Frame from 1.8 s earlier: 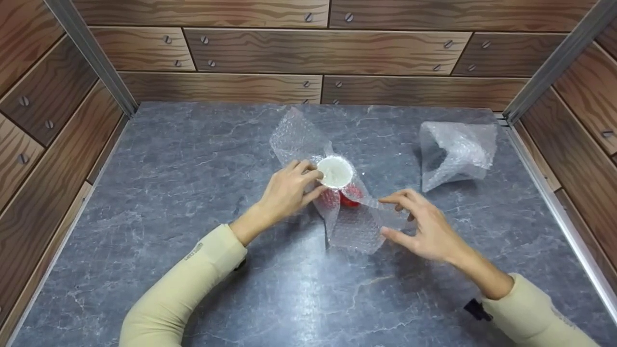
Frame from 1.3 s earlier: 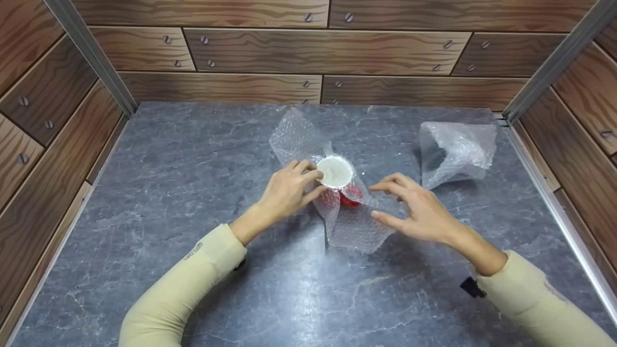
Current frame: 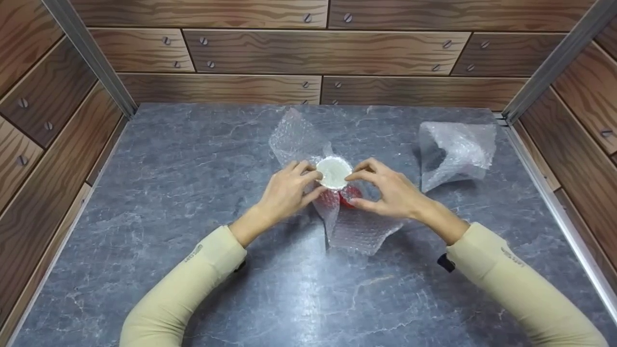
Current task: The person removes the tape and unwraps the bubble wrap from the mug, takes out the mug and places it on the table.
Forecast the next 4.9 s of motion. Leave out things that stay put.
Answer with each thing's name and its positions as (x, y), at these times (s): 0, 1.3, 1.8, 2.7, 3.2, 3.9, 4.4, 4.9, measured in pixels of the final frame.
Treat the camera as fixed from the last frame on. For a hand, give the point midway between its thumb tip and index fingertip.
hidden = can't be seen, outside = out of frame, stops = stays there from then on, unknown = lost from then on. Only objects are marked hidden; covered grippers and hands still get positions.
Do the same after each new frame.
left hand: (333, 189) (330, 188) (321, 191) (308, 201) (311, 200) (297, 190) (304, 189) (303, 197)

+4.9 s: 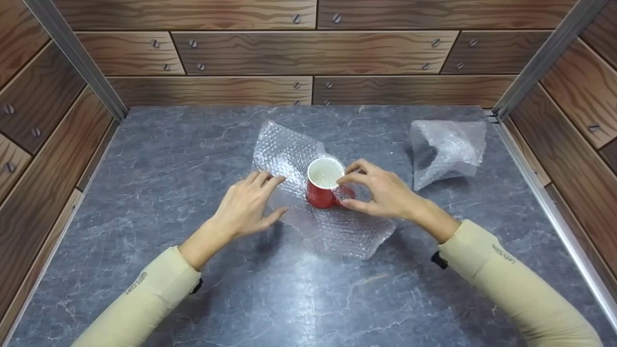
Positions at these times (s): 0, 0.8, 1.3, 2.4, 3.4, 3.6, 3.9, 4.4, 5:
left hand: (295, 198) (277, 224) (274, 230) (309, 195) (330, 190) stops

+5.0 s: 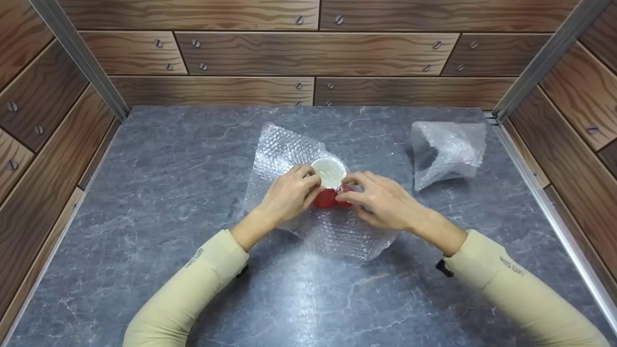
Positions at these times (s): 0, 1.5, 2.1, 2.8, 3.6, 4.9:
right hand: (354, 206) (383, 186) (394, 179) (394, 185) (390, 190) (386, 188)

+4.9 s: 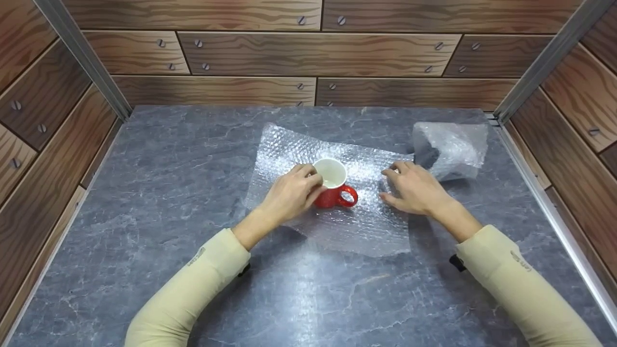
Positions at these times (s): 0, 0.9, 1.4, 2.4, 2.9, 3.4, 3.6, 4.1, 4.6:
red mug with white interior: (329, 184) (329, 184) (329, 184) (328, 183) (329, 183) (329, 183) (329, 184) (334, 187) (345, 190)
left hand: (331, 192) (331, 192) (331, 192) (313, 195) (306, 210) (308, 219) (308, 221) (307, 221) (303, 222)
right hand: (387, 188) (360, 197) (357, 196) (357, 195) (357, 196) (359, 197) (359, 197) (368, 197) (382, 199)

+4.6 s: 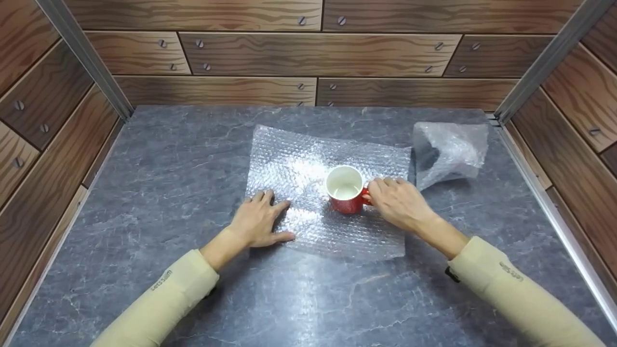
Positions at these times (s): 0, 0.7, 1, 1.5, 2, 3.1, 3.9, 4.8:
red mug with white interior: (345, 190) (365, 190) (379, 192) (403, 198) (426, 204) (450, 207) (455, 209) (475, 212)
clear bubble wrap sheet: (326, 193) (312, 191) (302, 191) (287, 189) (280, 188) (269, 187) (259, 183) (249, 181)
left hand: (303, 221) (290, 221) (281, 222) (268, 222) (262, 221) (251, 219) (243, 217) (236, 216)
right hand: (382, 199) (399, 203) (413, 204) (438, 210) (461, 217) (486, 219) (490, 221) (473, 191)

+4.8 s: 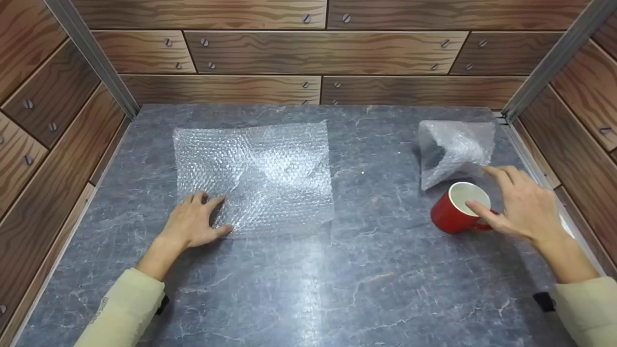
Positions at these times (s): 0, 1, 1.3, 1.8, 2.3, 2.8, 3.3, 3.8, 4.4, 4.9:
clear bubble wrap sheet: (254, 179) (254, 180) (253, 179) (250, 178) (250, 178) (250, 178) (243, 172) (227, 166) (210, 161) (201, 156)
bubble-wrapped bundle: (456, 150) (456, 150) (456, 150) (456, 150) (456, 150) (456, 150) (456, 150) (476, 153) (475, 152) (469, 152)
left hand: (240, 214) (239, 214) (239, 214) (234, 205) (280, 201) (299, 218) (291, 215) (277, 206) (263, 198) (255, 193)
right hand: (479, 190) (465, 156) (470, 154) (472, 154) (472, 155) (471, 155) (469, 155) (469, 155) (466, 156) (461, 155)

